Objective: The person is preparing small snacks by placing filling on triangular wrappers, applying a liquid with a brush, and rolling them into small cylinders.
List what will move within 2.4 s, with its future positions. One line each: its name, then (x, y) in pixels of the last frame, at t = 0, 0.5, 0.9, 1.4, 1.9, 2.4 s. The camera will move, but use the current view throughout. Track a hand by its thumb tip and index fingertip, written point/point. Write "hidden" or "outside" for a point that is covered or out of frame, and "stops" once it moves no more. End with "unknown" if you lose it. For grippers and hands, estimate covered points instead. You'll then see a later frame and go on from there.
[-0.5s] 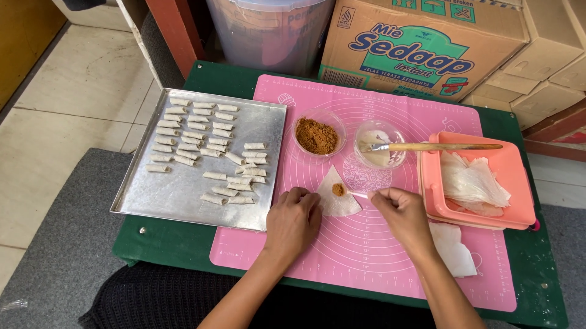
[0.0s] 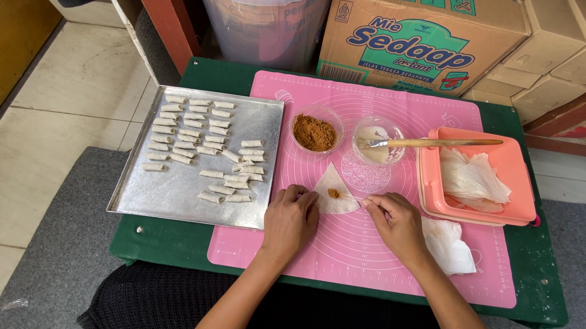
small clear plastic spoon: (350, 197) (348, 202) (348, 203) (349, 194) (326, 139) (319, 144)
left hand: (314, 206)/(315, 198) (315, 206)/(316, 197) (315, 206)/(316, 197) (314, 206)/(315, 197) (308, 176)/(305, 156) (305, 172)/(303, 153)
right hand: (364, 202)/(362, 203) (364, 208)/(361, 207) (364, 207)/(361, 206) (370, 201)/(367, 199) (337, 143)/(339, 144) (331, 147)/(329, 150)

